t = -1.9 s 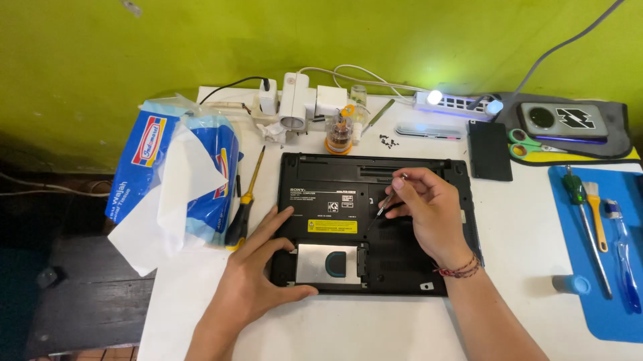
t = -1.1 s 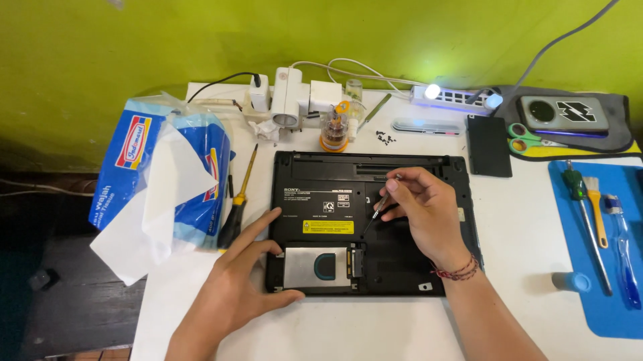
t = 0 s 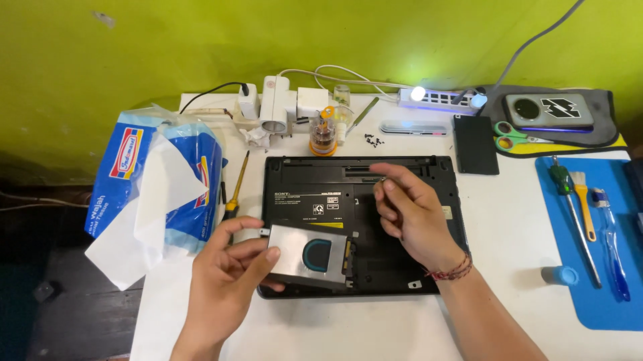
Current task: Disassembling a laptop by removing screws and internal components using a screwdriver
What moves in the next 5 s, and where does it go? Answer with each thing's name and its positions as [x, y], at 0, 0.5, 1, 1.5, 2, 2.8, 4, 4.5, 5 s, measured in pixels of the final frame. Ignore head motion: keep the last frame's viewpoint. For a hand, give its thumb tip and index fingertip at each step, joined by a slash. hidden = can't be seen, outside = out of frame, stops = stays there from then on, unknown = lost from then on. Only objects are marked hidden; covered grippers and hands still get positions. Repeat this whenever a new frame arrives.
silver hard drive in caddy: [308, 256] [434, 162] [489, 149] [479, 144] stops
small silver precision screwdriver: [381, 182] [458, 177] [527, 172] [518, 166] [518, 169] [473, 186] [476, 183] stops
left hand: [275, 251]/[264, 228] [405, 134]/[402, 131] [483, 136]/[469, 125] [483, 145]/[474, 133] [489, 142]/[482, 134] [287, 200]/[287, 181] [318, 228]/[310, 189] [327, 263]/[321, 181] [323, 259]/[325, 178]
right hand: [385, 185]/[371, 170] [464, 162]/[452, 167] [509, 156]/[524, 147] [497, 154]/[512, 145] [496, 166]/[521, 144] [461, 175]/[457, 178] [461, 172]/[460, 190] stops

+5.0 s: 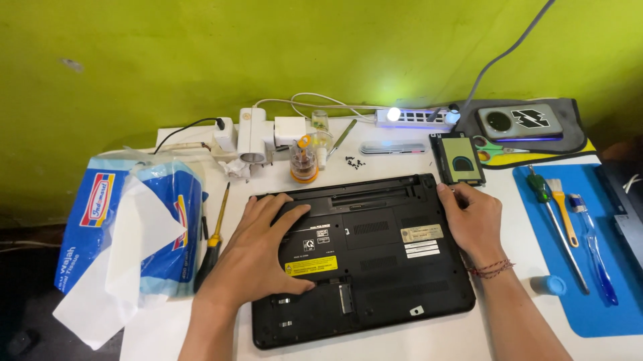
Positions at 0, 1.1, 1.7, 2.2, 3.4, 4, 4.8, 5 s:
left hand: [311, 290]/[307, 207] [289, 245]/[280, 190] [203, 223]/[238, 181] [204, 220]/[239, 184] [224, 211]/[242, 181] [229, 205]/[236, 194] [251, 209]/[239, 194] [258, 211]/[239, 195]
right hand: [442, 186]/[445, 208] [428, 191]/[434, 185] [291, 299]/[282, 221] [291, 297]/[269, 211] [291, 295]/[276, 212] [292, 294]/[278, 213] [410, 182]/[425, 172] [410, 183]/[432, 174]

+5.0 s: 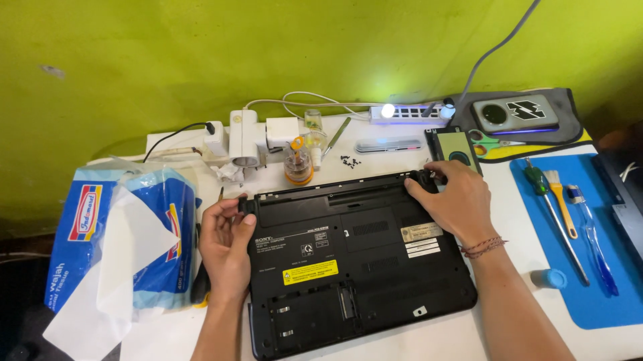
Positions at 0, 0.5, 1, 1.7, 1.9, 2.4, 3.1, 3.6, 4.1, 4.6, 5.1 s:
small silver precision screwdriver: hidden hidden hidden hidden hidden hidden [500, 238] [504, 262] [496, 267] stops
left hand: [252, 217]/[232, 201] [252, 216]/[233, 201] [254, 218]/[232, 201] [251, 218]/[232, 201] [250, 218]/[234, 203] [253, 219]/[237, 204] [251, 215]/[246, 206] stops
right hand: [406, 182]/[428, 171] [408, 178]/[430, 165] [410, 179]/[434, 164] [412, 182]/[439, 164] [413, 181]/[442, 165] [410, 183]/[441, 165] [525, 221]/[493, 233] [500, 258]/[479, 264] [476, 262]/[479, 266] [488, 262]/[477, 265] [486, 262]/[479, 264]

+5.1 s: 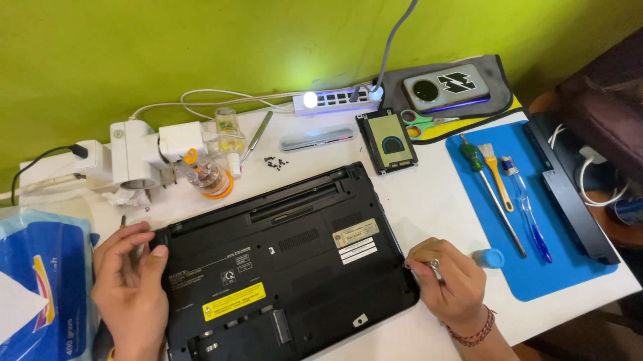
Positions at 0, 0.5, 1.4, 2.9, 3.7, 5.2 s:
small silver precision screwdriver: [430, 265] [423, 259] [421, 263] [411, 263] [415, 259] [425, 263]
right hand: [415, 262]/[413, 262] [406, 260]/[426, 241] [421, 264]/[421, 251] [409, 266]/[421, 257] [410, 258]/[421, 249] [431, 259]/[446, 257]

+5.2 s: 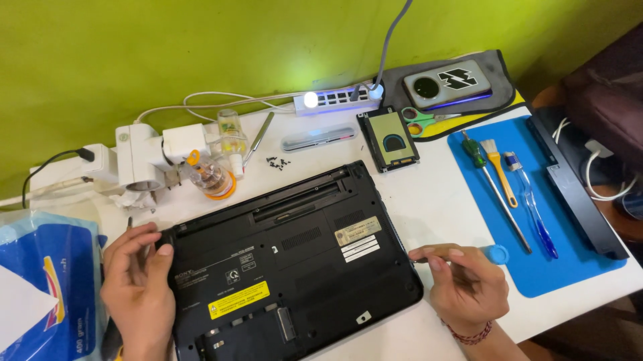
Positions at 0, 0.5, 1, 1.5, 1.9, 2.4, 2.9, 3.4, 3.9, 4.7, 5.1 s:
small silver precision screwdriver: [427, 260] [402, 267] [398, 275] [395, 271] [396, 270] [408, 264] [416, 214] hidden hidden hidden hidden
black laptop bottom cover: [289, 271] [289, 271] [289, 271] [289, 271] [289, 271] [289, 271] [292, 276] [294, 277] [292, 270] [294, 287] [326, 279]
left hand: [163, 247]/[157, 240] [245, 265]/[231, 256] [363, 278]/[361, 265] [285, 181]/[274, 188] [269, 184]/[273, 178] [273, 233]/[263, 218] [278, 313]/[265, 212] [278, 315]/[281, 224] [274, 318]/[267, 221] [144, 309]/[160, 270] [168, 292]/[184, 256]
right hand: [433, 256]/[448, 254] [419, 276]/[437, 265] [416, 285]/[433, 271] [414, 280]/[429, 269] [415, 275]/[431, 269] [433, 238]/[438, 236] [405, 195]/[413, 187] [366, 197]/[381, 170] [365, 195]/[382, 154] [384, 206]/[367, 179] [429, 181]/[408, 163]

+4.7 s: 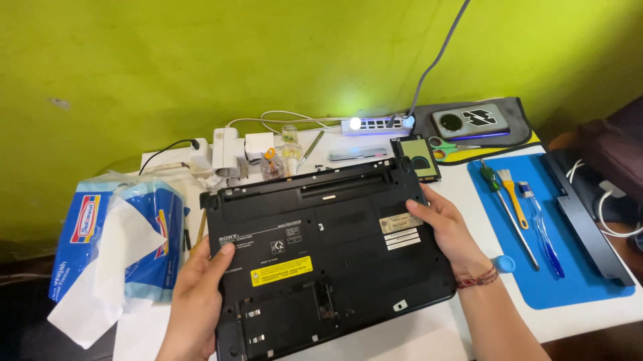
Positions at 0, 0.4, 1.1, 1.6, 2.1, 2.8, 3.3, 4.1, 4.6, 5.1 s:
black laptop bottom cover: [332, 258] [358, 251] [483, 219] [577, 185] [560, 190] [546, 201] [548, 213] [562, 210] [534, 202] [534, 202]
left hand: [230, 245]/[239, 225] [250, 233]/[259, 215] [393, 222]/[388, 192] [473, 186]/[462, 177] [474, 131]/[468, 132] [475, 144]/[463, 152] [477, 152]/[466, 160] [478, 151]/[460, 142] [338, 173]/[341, 176] [197, 216]/[200, 211]
right hand: [409, 203]/[398, 184] [447, 183]/[432, 172] [597, 176]/[574, 162] outside outside [642, 272]/outside outside outside [572, 198]/[585, 205] [388, 170]/[383, 164]

